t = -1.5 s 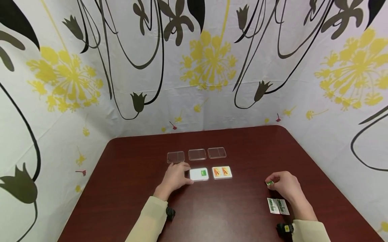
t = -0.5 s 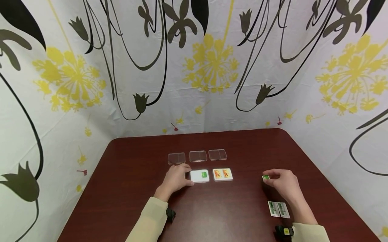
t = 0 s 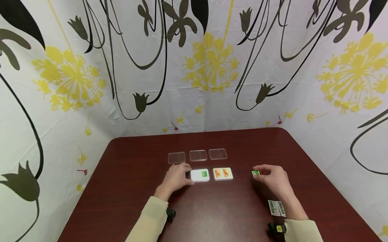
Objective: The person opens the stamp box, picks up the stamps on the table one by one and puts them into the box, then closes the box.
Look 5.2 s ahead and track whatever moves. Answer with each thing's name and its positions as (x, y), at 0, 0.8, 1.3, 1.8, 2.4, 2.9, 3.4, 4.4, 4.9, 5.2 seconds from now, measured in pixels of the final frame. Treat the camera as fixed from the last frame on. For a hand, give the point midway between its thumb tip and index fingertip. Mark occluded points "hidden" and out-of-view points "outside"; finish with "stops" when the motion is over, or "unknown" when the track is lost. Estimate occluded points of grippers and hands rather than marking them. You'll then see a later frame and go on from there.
small green square stamp: (256, 173) (234, 170) (219, 170) (206, 171) (199, 172) (198, 173) (197, 174) stops
right hand: (257, 172) (236, 170) (222, 169) (210, 170) (202, 169) (202, 170) (201, 171) (200, 171) (200, 170) (202, 166)

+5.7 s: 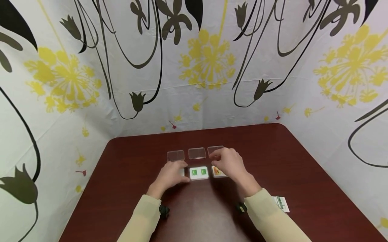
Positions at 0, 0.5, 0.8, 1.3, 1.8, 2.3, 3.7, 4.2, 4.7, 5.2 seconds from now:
white rectangular stamp with green print: (276, 201) (276, 201) (276, 201) (276, 201) (276, 201) (273, 205) (267, 197) (256, 188) (239, 176) (225, 167)
left hand: (192, 172) (185, 173) (179, 174) (174, 175) stops
right hand: (214, 160) (234, 162) (246, 168) (260, 181) (271, 193) (273, 195) (269, 195) (258, 186) (241, 174) (228, 166)

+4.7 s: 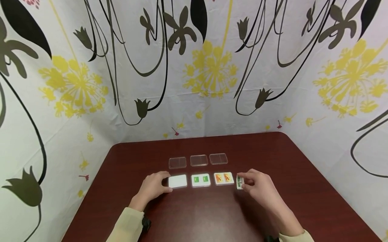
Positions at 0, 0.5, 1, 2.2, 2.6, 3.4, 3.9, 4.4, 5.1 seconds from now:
white rectangular stamp with green print: (241, 182) (227, 173) (213, 170) (183, 175) (182, 179) stops
right hand: (243, 181) (230, 172) (216, 169) (185, 173) (185, 177) (186, 178) (186, 178) (184, 179) (185, 174)

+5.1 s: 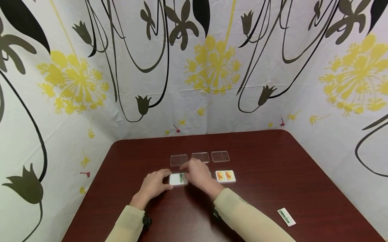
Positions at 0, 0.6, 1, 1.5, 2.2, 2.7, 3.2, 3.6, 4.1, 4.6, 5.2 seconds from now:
white rectangular stamp with green print: (286, 217) (286, 217) (286, 217) (286, 217) (286, 217) (286, 217) (286, 217) (288, 218) (288, 218) (287, 214) (277, 197)
right hand: (187, 172) (192, 170) (207, 169) (227, 170) (255, 178) (269, 193) (279, 209) (283, 211) (289, 218) (286, 210) (278, 193)

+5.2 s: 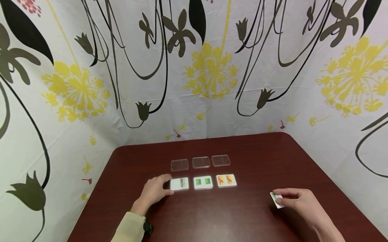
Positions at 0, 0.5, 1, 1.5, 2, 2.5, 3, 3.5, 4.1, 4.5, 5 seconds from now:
white rectangular stamp with green print: (277, 200) (258, 189) (235, 181) (209, 177) (189, 177) (179, 179) (175, 182) stops
right hand: (279, 195) (259, 186) (237, 180) (211, 176) (190, 177) (182, 176) (178, 179) (179, 179) (179, 180) (179, 178) (180, 173)

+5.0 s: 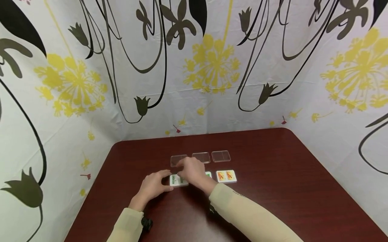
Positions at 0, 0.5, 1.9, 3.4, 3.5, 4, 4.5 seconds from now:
clear plastic box lid: (178, 160) (178, 160) (179, 162) (178, 165) (178, 167) (179, 179) (179, 179)
left hand: (176, 180) (174, 167) (177, 161) (176, 167) (176, 169) (176, 180) (177, 182)
right hand: (180, 170) (181, 160) (188, 161) (189, 166) (189, 168) (190, 179) (190, 180)

